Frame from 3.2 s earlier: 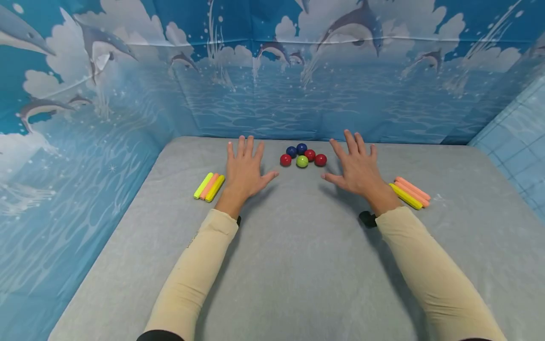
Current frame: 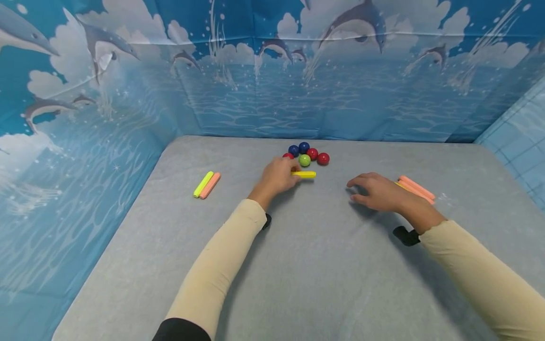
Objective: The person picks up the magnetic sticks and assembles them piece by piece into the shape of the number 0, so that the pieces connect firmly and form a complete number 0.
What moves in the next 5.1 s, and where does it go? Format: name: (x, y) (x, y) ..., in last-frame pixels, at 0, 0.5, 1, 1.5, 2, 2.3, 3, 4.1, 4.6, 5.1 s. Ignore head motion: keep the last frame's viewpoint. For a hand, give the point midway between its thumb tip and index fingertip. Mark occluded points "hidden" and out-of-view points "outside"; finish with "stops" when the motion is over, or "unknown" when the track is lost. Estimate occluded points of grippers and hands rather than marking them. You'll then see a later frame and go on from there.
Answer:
red magnetic ball: (324, 159) (324, 159) (324, 159) (324, 159) (324, 159) (323, 160) (333, 163) (328, 173) stops
right hand: (357, 193) (354, 189) (353, 184) (346, 174) (341, 156) (333, 159) (339, 164) (336, 172) stops

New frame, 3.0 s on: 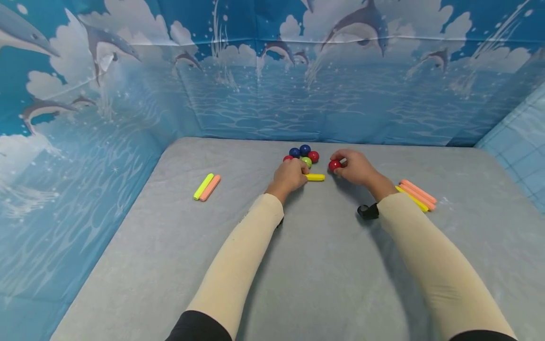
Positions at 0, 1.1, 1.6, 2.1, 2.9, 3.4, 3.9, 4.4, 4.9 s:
left hand: (316, 176) (313, 176) (313, 174) (314, 173) (314, 173) (306, 164) (277, 160) (282, 163) (296, 163)
right hand: (341, 166) (338, 174) stops

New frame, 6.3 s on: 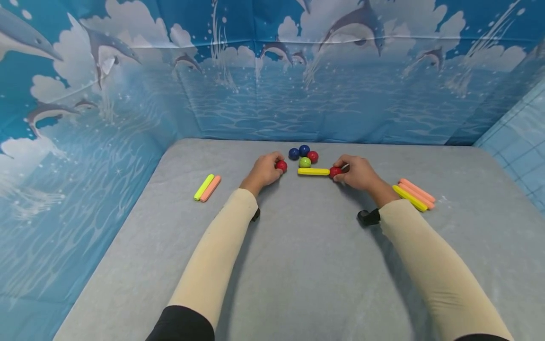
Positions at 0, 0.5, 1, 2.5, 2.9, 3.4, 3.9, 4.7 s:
left hand: (291, 165) (291, 166) (297, 169) stops

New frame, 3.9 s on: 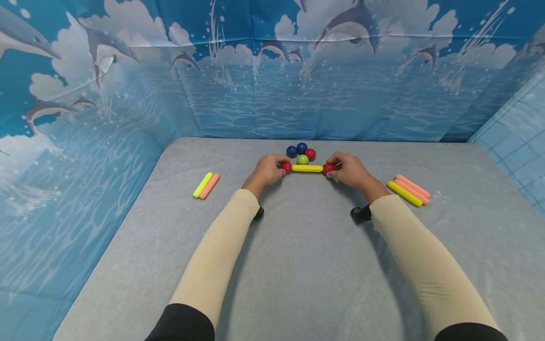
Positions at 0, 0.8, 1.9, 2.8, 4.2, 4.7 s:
yellow magnetic stick: (404, 194) (404, 194) (404, 194) (397, 193) (333, 193) (302, 187)
right hand: (336, 170) (337, 170) (408, 191) (403, 192) (335, 185) (307, 178)

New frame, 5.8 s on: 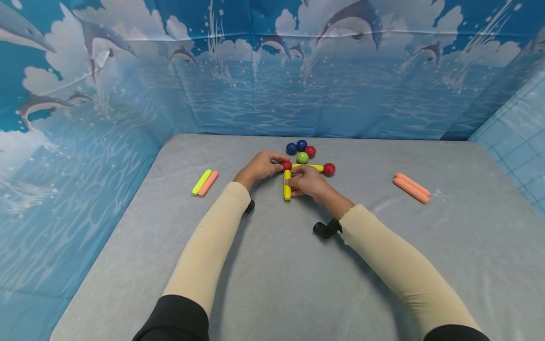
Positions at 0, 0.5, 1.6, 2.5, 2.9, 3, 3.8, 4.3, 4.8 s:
right hand: (296, 177) (295, 176) (318, 184) (333, 176) (332, 170) (332, 165) (319, 152) (324, 152) (325, 150)

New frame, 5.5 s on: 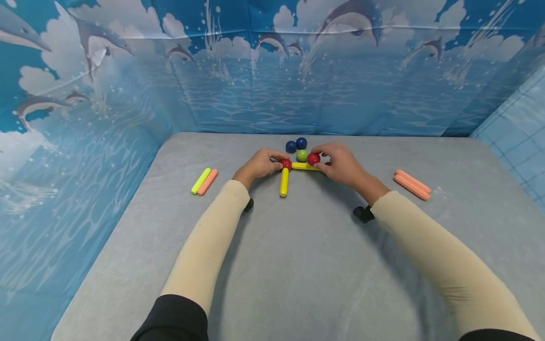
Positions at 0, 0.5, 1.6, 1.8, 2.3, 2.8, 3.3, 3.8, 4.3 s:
red magnetic ball: (313, 159) (304, 194) (285, 204) (284, 203) stops
left hand: (294, 163) (294, 163) (294, 163) (293, 163) (294, 163) (294, 162) (293, 162) (279, 163) (255, 177)
right hand: (321, 160) (312, 194) (294, 204) (293, 203) (291, 203) (290, 202) (291, 201) (308, 183) (304, 167)

